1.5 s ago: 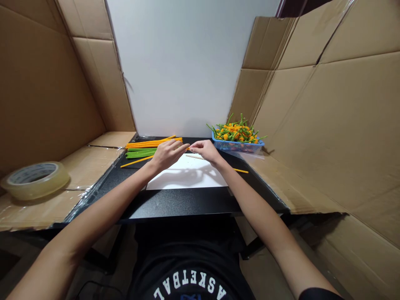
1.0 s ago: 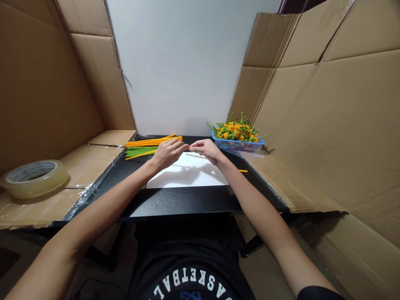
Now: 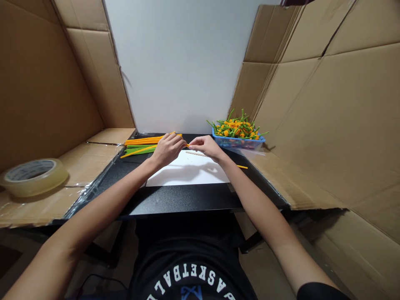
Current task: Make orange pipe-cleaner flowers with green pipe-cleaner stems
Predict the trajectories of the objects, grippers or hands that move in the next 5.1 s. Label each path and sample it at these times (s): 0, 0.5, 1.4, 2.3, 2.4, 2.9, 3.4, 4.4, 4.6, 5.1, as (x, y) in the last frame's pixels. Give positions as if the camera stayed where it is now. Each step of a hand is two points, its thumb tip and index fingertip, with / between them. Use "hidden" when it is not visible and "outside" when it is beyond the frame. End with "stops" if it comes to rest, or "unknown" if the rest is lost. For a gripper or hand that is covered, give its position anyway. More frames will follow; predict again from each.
left hand: (185, 145)/(185, 146) (185, 146)/(186, 148) (185, 143)/(184, 145) (181, 153)/(180, 155) (182, 148)/(181, 150) (185, 146)/(185, 149) (184, 143)/(183, 146) stops
right hand: (188, 148)/(189, 148) (190, 147)/(187, 148) (186, 142)/(188, 146) (184, 151)/(182, 153) (185, 148)/(185, 151) (186, 149)/(187, 150) (185, 147)/(187, 149) (187, 143)/(188, 145) (187, 143)/(189, 146) (188, 144)/(185, 144)

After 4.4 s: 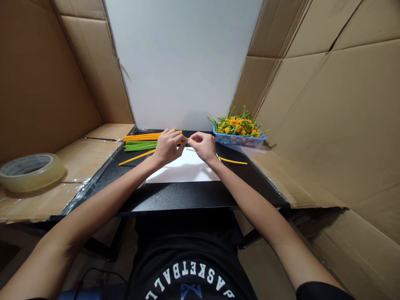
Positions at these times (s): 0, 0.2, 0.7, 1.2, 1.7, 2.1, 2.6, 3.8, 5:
right hand: (188, 140)/(189, 142) (188, 139)/(189, 143) (189, 141)/(186, 141) (186, 140)/(186, 141) (186, 139)/(187, 142) (186, 140)/(187, 142) (189, 143)/(187, 145) (188, 143)/(188, 145) (188, 146)/(185, 150)

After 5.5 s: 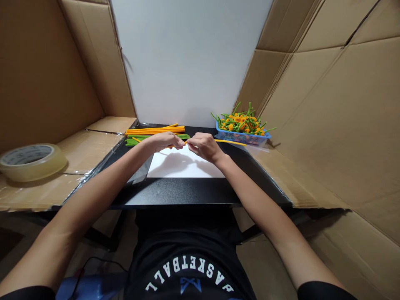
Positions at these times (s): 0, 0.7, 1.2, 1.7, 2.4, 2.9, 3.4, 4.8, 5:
left hand: (182, 146)/(180, 148) (189, 139)/(188, 140) (186, 140)/(187, 143) (184, 141)/(184, 145) (193, 141)/(187, 147) (188, 138)/(189, 140) (189, 137)/(190, 140) (186, 142)/(188, 144) (185, 142)/(187, 144)

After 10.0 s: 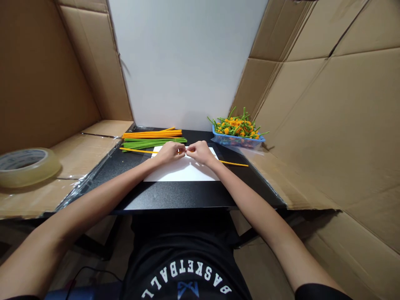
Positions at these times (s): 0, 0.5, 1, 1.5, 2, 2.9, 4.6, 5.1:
long orange pipe cleaner: (186, 152) (185, 151) (185, 147) (186, 152) (189, 153) (145, 143) (135, 139) (135, 140)
small wooden stick: hidden hidden hidden hidden hidden (203, 137) (192, 134) (191, 135)
left hand: (183, 153)/(184, 155) (183, 152)/(183, 155) (185, 148)/(183, 152) (181, 151)/(184, 153) (180, 153)/(184, 154) (153, 139)/(155, 135) (187, 133)/(186, 136) (191, 135)/(188, 137)
right hand: (188, 152)/(188, 157) (186, 151)/(184, 154) (187, 148)/(185, 151) (187, 153)/(187, 157) (195, 150)/(195, 149) (207, 139)/(204, 137) (190, 134)/(186, 132) (187, 137)/(190, 144)

